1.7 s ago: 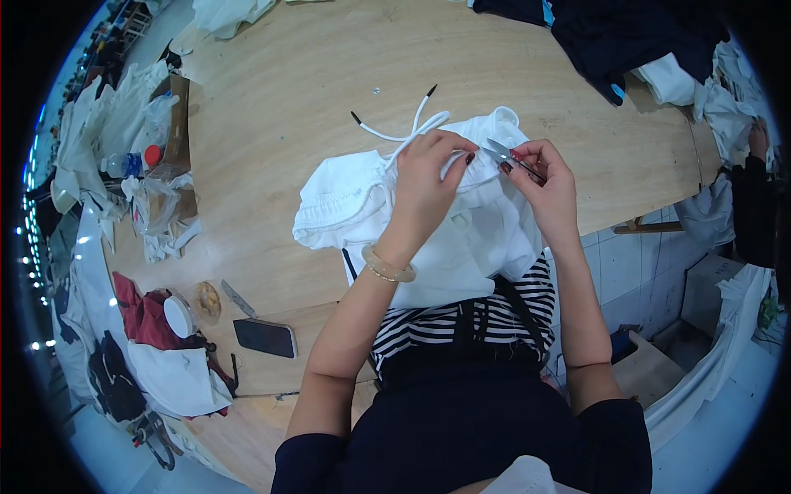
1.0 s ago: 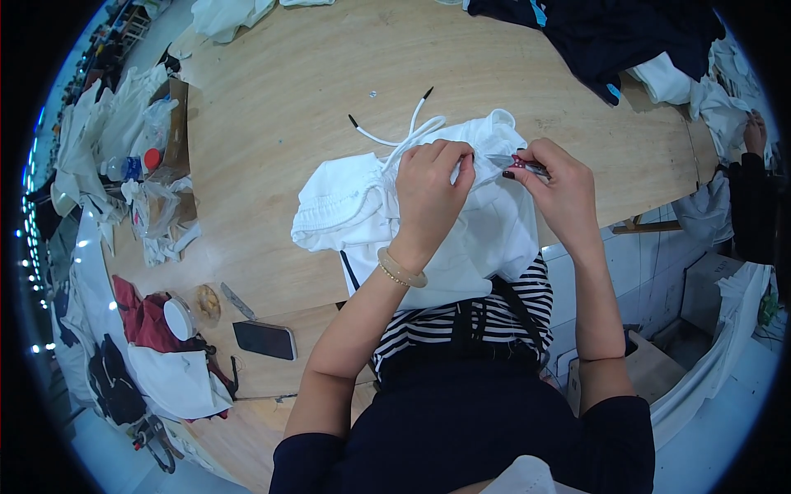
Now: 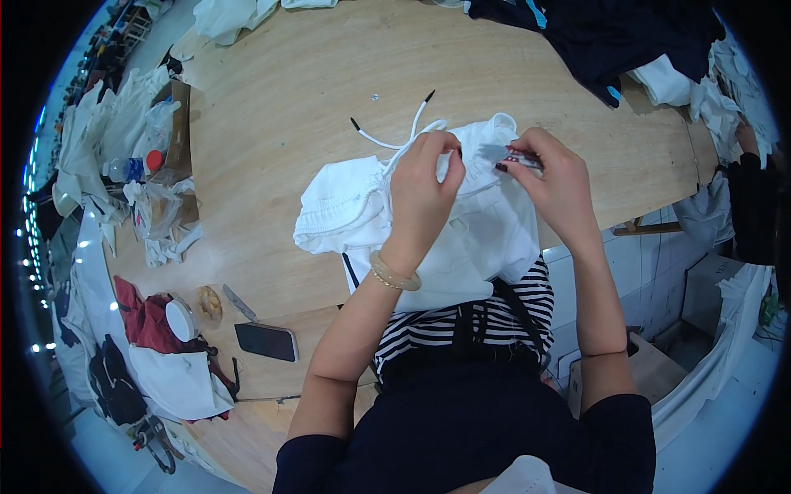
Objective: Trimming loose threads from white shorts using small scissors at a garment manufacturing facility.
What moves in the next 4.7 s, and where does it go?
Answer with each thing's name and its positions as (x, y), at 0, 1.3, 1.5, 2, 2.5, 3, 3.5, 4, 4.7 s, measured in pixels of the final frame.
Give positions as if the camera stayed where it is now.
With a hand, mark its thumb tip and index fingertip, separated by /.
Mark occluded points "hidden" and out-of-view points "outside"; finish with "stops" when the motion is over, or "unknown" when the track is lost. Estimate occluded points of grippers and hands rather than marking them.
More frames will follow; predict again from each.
small red thread snips: (512, 156) (508, 163) (505, 162) (499, 158) (514, 160) (494, 164) (497, 163) (529, 132) (522, 125)
left hand: (462, 162)/(455, 145) (472, 186)/(461, 133) (472, 187)/(462, 135) (472, 183)/(463, 147) (454, 166)/(458, 143) (450, 160)/(450, 132) stops
right hand: (506, 168)/(517, 155) (502, 175)/(515, 159) (501, 173)/(515, 157) (493, 169)/(503, 154) (511, 171)/(519, 151) (494, 178)/(497, 154) (496, 177)/(502, 157) (513, 156)/(519, 136) (516, 129)/(518, 135)

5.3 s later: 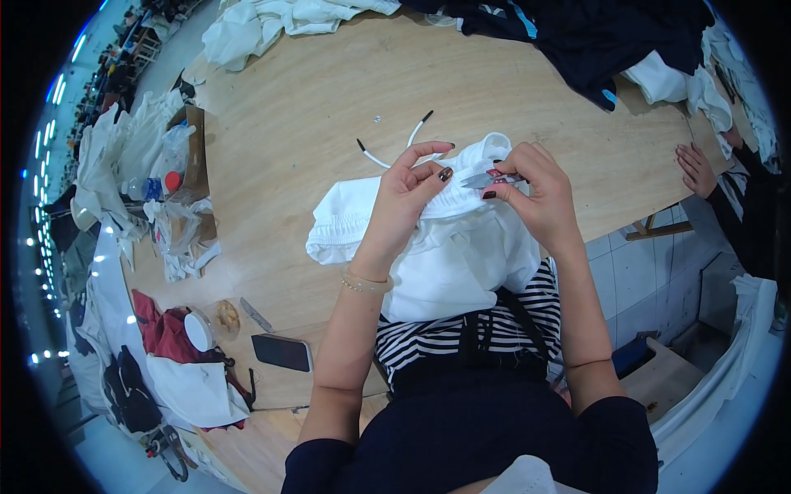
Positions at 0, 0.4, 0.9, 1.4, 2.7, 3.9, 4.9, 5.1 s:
small red thread snips: (496, 178) (501, 176) (496, 177) (477, 182) (518, 168) (521, 149) (525, 154) (521, 156)
left hand: (450, 177)/(451, 148) (448, 175)/(451, 148) (446, 177)/(452, 149) (442, 174)/(450, 149) (445, 175)/(444, 155) (478, 198)/(473, 187) (469, 187)/(465, 180) (465, 184)/(460, 180)
right hand: (489, 191)/(505, 176) (494, 189)/(509, 174) (489, 188)/(504, 173) (471, 187)/(470, 171) (514, 156)/(509, 152) (538, 142)/(518, 147) (542, 145)/(518, 153) (538, 147)/(516, 155)

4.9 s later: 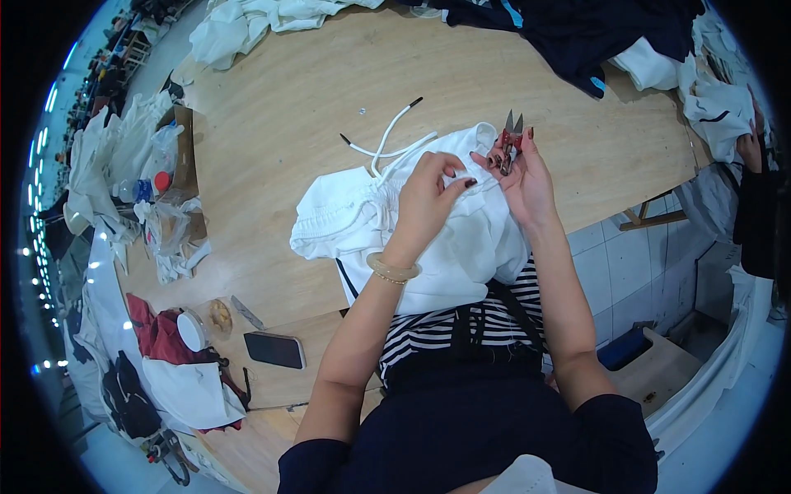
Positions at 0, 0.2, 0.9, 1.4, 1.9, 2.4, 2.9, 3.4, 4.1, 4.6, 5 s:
small red thread snips: (510, 142) (506, 144) (513, 187) (500, 186) (498, 185) (491, 179) (508, 174) (497, 178) (492, 176) stops
left hand: (455, 177)/(450, 170) (451, 174)/(446, 170) (464, 187)/(460, 183) (459, 179)/(454, 178) (461, 181)/(455, 179) (458, 181)/(453, 179) (450, 182)/(447, 180) stops
right hand: (527, 132)/(504, 141) (524, 134)/(501, 143) (509, 198)/(517, 181) (497, 192)/(510, 186) (494, 193)/(507, 186) (489, 186)/(500, 174) (509, 186)/(518, 173) (496, 187)/(506, 175) stops

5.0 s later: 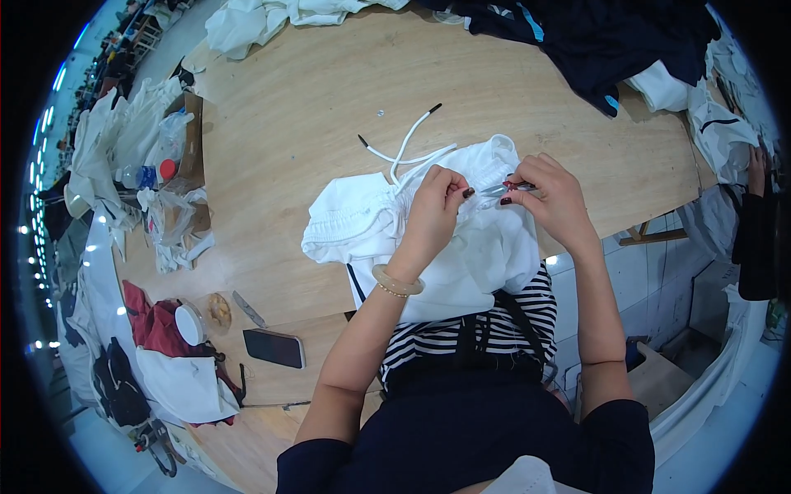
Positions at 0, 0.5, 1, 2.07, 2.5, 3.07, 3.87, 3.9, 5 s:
small red thread snips: (507, 188) (515, 185) (520, 182) (495, 190) (495, 189) (503, 187) (533, 148) (550, 141) (518, 161)
left hand: (463, 192)/(461, 191) (470, 194)/(473, 190) (472, 195)/(474, 193) (460, 186)/(462, 185) (458, 183)/(460, 183) (460, 209)/(462, 198) (406, 186)/(406, 176) (384, 181)/(384, 171) (322, 235)/(319, 215)
right hand: (509, 199)/(520, 186) (516, 194)/(526, 182) (520, 194)/(532, 181) (496, 200)/(504, 186) (497, 200)/(505, 184) (504, 198)/(512, 183) (518, 164)/(527, 159) (533, 159)/(540, 156) (507, 190)/(509, 170)

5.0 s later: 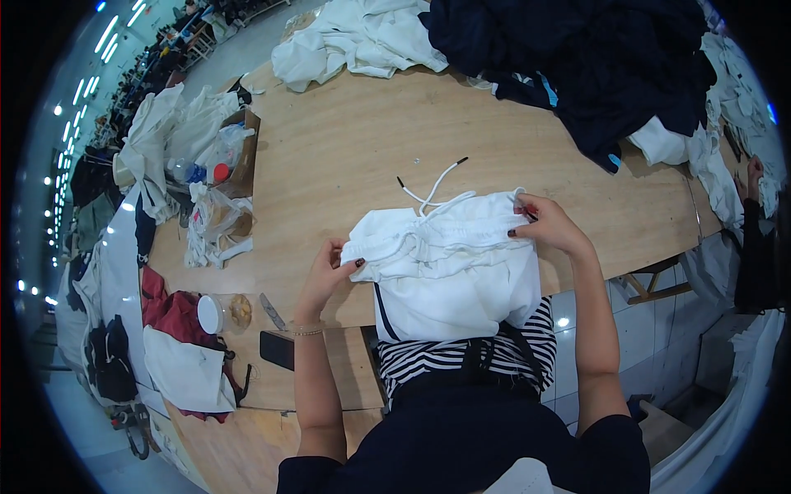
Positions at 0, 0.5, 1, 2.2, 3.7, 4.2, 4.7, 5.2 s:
white drawstring shorts: (447, 267) (458, 247) (464, 225) (454, 267) (470, 229) (463, 249) stops
small red thread snips: (526, 211) (579, 163) (599, 199) (582, 224) (603, 140) hidden hidden hidden
left hand: (354, 258)/(353, 241) (287, 207)/(323, 181) (275, 213)/(312, 182) (293, 235)/(294, 198) (296, 167)/(286, 187) (376, 259)/(368, 272) (432, 227)/(446, 224) (429, 224)/(444, 216)
right hand: (516, 236)/(519, 219) (563, 173)/(556, 172) (601, 169)/(595, 150) (564, 245)/(559, 221) (588, 150)/(597, 152) (543, 229)/(548, 231) (479, 265)/(469, 273) (605, 250)/(597, 243)

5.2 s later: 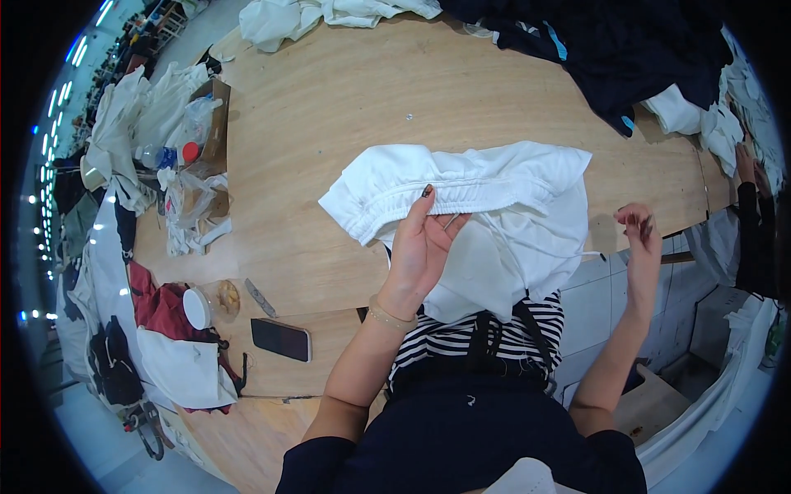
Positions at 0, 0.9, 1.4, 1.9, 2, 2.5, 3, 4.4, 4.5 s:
small red thread snips: hidden (455, 191) (512, 133) (475, 150) (485, 147) (511, 142) (473, 160) (556, 185) (560, 183)
left hand: (426, 192)/(443, 181) (424, 189)/(442, 178) (427, 183)/(446, 182) (449, 181)/(442, 165) (447, 179)/(443, 168) (427, 157)/(428, 157) (435, 149)/(431, 151) (516, 190)/(519, 190) (515, 188)/(518, 190)
right hand: (620, 223)/(612, 213) (468, 181)/(457, 166) (481, 150)/(482, 159) (454, 160)/(453, 166) (462, 159)/(460, 165) (496, 153)/(503, 145) (479, 166)/(483, 155) (553, 187)/(549, 165) (560, 184)/(556, 166)

